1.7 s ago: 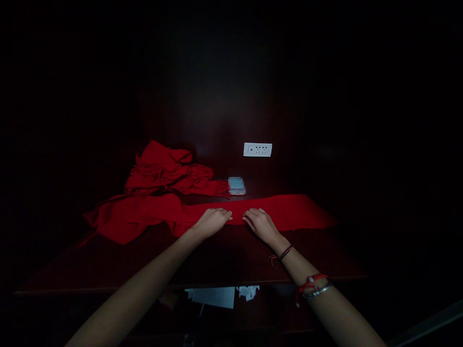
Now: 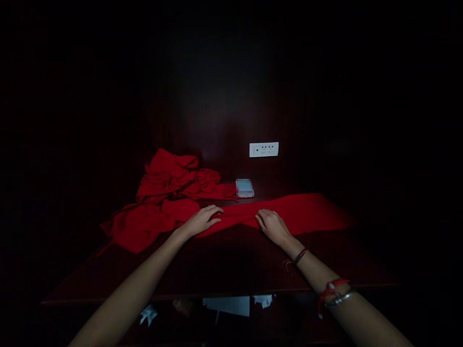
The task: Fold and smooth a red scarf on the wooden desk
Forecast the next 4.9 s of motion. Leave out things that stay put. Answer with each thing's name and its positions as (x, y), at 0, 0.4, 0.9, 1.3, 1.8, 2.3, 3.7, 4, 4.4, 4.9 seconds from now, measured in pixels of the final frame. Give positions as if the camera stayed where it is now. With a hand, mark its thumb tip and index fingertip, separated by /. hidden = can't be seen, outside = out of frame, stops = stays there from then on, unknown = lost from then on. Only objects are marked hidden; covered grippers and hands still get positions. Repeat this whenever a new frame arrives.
long red scarf: (227, 215) (227, 215) (228, 215) (229, 214) (231, 214) (228, 215) (230, 205) (229, 212) (227, 217) (226, 218)
left hand: (222, 219)/(225, 213) (217, 220)/(223, 222) (223, 222)/(222, 222) (220, 208)/(218, 210) (225, 203)/(230, 205) (233, 218)/(234, 215) (221, 195)/(221, 195) (229, 199)/(230, 201) (216, 221)/(216, 216) (199, 221)/(201, 215)
right hand: (257, 216)/(258, 220) (257, 217)/(259, 222) (257, 217)/(258, 222) (259, 216)/(257, 219) (261, 215)/(257, 215) (248, 222)/(247, 222) (252, 197)/(251, 199) (258, 196)/(256, 197) (258, 198)/(257, 200) (259, 198)/(259, 200)

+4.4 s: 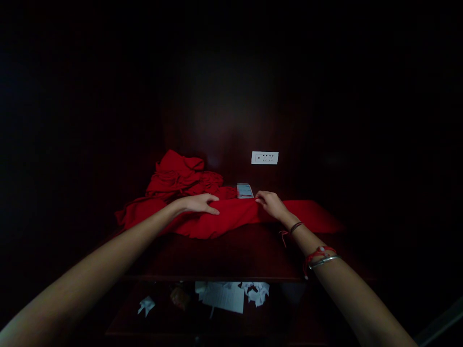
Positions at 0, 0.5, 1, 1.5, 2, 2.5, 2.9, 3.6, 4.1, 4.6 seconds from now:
long red scarf: (229, 214) (227, 215) (225, 226) (230, 225) (232, 224) (233, 225) (233, 224) (228, 225) (226, 215) (231, 219)
left hand: (219, 215)/(219, 212) (204, 215)/(206, 211) (176, 237)/(180, 233) (241, 224)/(241, 215) (244, 224)/(248, 215) (248, 225)/(251, 215) (237, 225)/(241, 216) (167, 227)/(172, 212) (155, 190)/(157, 186) (214, 228)/(226, 226)
right hand: (257, 200)/(256, 201) (258, 200)/(257, 202) (251, 236)/(249, 239) (252, 242)/(246, 229) (266, 235)/(264, 221) (264, 234)/(263, 220) unknown

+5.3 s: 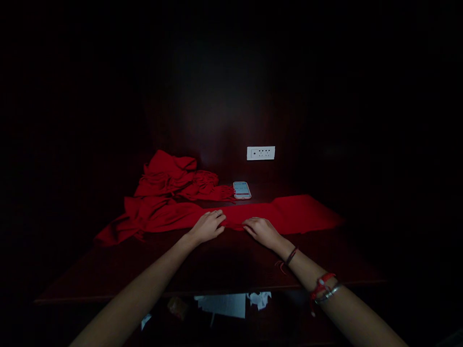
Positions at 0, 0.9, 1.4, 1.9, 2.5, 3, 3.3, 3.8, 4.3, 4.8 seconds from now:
long red scarf: (227, 216) (226, 217) (229, 218) (226, 221) (225, 222) (223, 228) stops
left hand: (223, 226)/(224, 221) (140, 192)/(143, 189) (127, 180)/(128, 174) unknown
right hand: (245, 227)/(243, 227) (245, 228)/(246, 229) (251, 226)/(250, 228) (254, 225)/(252, 226) (250, 229)/(247, 227) (246, 244)/(246, 244) (247, 243)/(246, 243) (248, 245)/(244, 245) (248, 247)/(245, 246) (248, 243)/(246, 228)

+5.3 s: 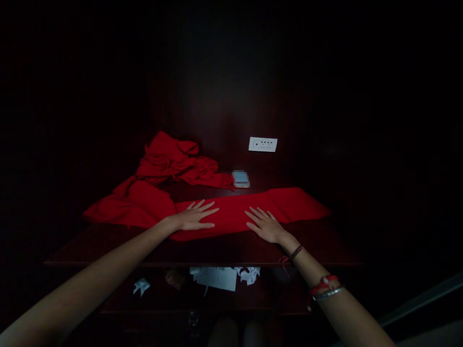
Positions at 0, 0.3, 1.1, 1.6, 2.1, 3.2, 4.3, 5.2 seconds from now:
long red scarf: (221, 215) (220, 216) (222, 199) (222, 201) (228, 208) (222, 201) (222, 197) (223, 197)
left hand: (212, 225)/(218, 209) (205, 230)/(214, 216) (194, 207)/(200, 202) (211, 213)/(216, 206) (215, 225)/(221, 219) (198, 211)/(207, 211) (211, 204)/(210, 205) (214, 205)/(215, 207)

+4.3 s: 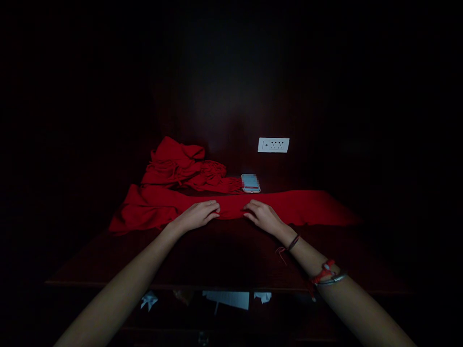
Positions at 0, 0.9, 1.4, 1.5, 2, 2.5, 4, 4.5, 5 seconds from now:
left hand: (219, 214)/(218, 215) (222, 216)/(223, 217) (220, 213)/(221, 213) (216, 211)/(219, 211) (204, 211)/(208, 207) (201, 211)/(209, 209) unknown
right hand: (245, 214)/(243, 211) (236, 217)/(238, 215) (236, 213)/(238, 215) (237, 212)/(239, 214) (244, 207)/(245, 208) (244, 209)/(244, 207) (237, 214)/(236, 214) (250, 202)/(251, 202) (249, 205)/(249, 206)

